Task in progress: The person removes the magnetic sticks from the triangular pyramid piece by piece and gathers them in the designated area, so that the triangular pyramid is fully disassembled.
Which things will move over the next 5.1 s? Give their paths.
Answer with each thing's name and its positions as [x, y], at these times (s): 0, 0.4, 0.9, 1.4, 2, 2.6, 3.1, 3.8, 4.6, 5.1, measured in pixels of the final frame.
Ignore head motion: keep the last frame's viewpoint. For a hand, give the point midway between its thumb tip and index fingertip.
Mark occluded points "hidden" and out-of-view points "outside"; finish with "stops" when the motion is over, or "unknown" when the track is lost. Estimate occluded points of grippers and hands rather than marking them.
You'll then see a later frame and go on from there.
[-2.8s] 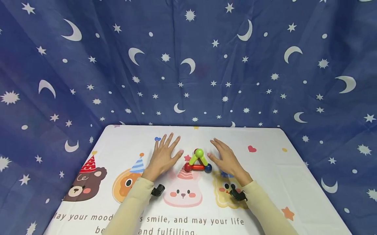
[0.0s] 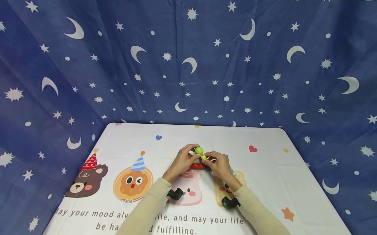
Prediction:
green magnetic ball: [199, 151] [197, 151] [195, 149] [192, 149] [185, 148] [181, 149] [179, 153] [184, 159] [188, 158] [188, 158]
lime green magnetic stick: [204, 158] [206, 158] [208, 159] [212, 160] [217, 163] [219, 166] [221, 163] [227, 160] [230, 158] [230, 159]
red magnetic ball: [188, 167] [188, 167] [188, 167] [188, 167] [188, 167] [188, 169] [192, 169] [201, 169] [205, 167] [205, 168]
blue magnetic ball: [208, 167] [208, 167] [208, 167] [208, 167] [208, 167] [209, 166] [211, 164] [218, 159] [221, 158] [221, 158]
lime green magnetic stick: hidden hidden hidden [193, 159] [193, 159] [193, 160] [193, 160] [201, 159] [205, 158] [204, 158]
red magnetic stick: [199, 166] [199, 166] [199, 166] [199, 166] [199, 166] [198, 167] [201, 166] [210, 164] [213, 163] [213, 163]
red magnetic stick: hidden [202, 158] [202, 158] [202, 158] [202, 158] [202, 159] [203, 157] [209, 155] [212, 154] [213, 155]
left hand: [199, 151] [198, 151] [196, 149] [193, 149] [186, 148] [182, 149] [179, 153] [185, 159] [189, 159] [189, 159]
right hand: [202, 158] [204, 159] [207, 161] [210, 161] [216, 164] [219, 167] [222, 165] [229, 160] [231, 159] [227, 153]

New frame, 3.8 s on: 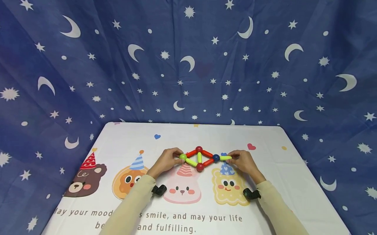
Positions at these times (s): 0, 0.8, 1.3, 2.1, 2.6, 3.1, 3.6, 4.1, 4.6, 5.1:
right hand: [227, 159] [229, 158] [225, 151] [203, 153] [193, 158] [191, 160] [190, 161] [192, 157] [193, 150] [192, 153]

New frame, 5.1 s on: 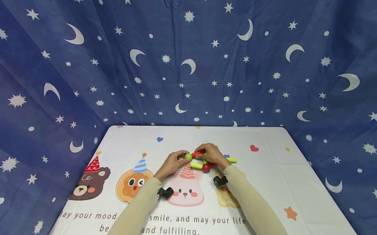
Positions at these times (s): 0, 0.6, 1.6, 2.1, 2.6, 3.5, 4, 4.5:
green magnetic ball: [188, 157] [183, 152] [163, 141] stops
left hand: [189, 156] [183, 151] [164, 140] [162, 140] [160, 139] [182, 147] [192, 150] [198, 151]
right hand: [195, 155] [194, 154] [194, 155] [194, 154] [194, 154] [198, 151] [202, 149] [202, 149]

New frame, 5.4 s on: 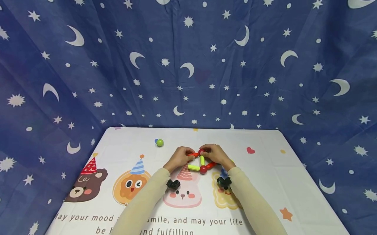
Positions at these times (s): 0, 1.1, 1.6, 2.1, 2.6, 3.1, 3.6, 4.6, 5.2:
red magnetic stick: [193, 154] [175, 153] [167, 154] [159, 154] stops
left hand: [195, 156] [177, 154] [168, 155] [160, 155] [157, 154] [157, 152] [164, 150] [183, 161] [191, 165]
right hand: [200, 151] [199, 151] [199, 151] [199, 152] [199, 152] [199, 152] [200, 151] [203, 155] [202, 165]

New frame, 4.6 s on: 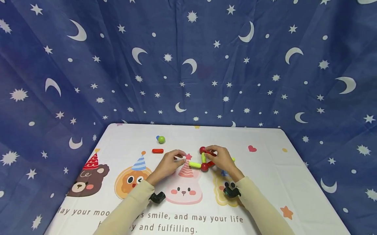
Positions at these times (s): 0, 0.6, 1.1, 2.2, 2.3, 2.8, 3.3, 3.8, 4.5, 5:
lime green magnetic stick: [195, 165] [195, 164] [195, 164] [188, 163] [185, 162] [175, 159] [166, 156] [159, 155] stops
left hand: [185, 158] [192, 162] [195, 164] [189, 164] [186, 163] [177, 159] [167, 157] [160, 156] stops
right hand: [204, 152] [204, 162] [204, 165] stops

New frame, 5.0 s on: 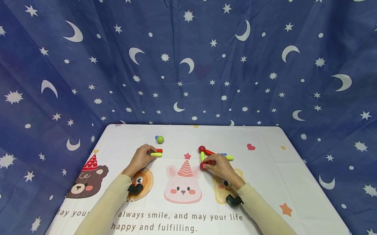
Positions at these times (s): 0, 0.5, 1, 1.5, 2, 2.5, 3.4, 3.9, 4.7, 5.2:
lime green magnetic stick: [230, 158] [230, 158] [230, 158] [232, 158] hidden hidden hidden hidden [223, 174] [223, 174]
red magnetic ball: [203, 166] [204, 166] [203, 166] [204, 166] [199, 163] [197, 162] stops
red magnetic ball: [201, 149] [201, 149] [201, 149] [202, 150] [207, 150] [207, 151] [207, 151] [207, 151] [209, 155] [208, 155]
red magnetic stick: hidden hidden [210, 162] [210, 162] [208, 162] [206, 163] [206, 165] [206, 166] stops
left hand: [156, 154] [159, 153] [174, 156] [187, 161] [195, 163] stops
right hand: [202, 165] [203, 165] [206, 164] [207, 164] [204, 164] [201, 165] [201, 167] [201, 167] [200, 156] [199, 157]

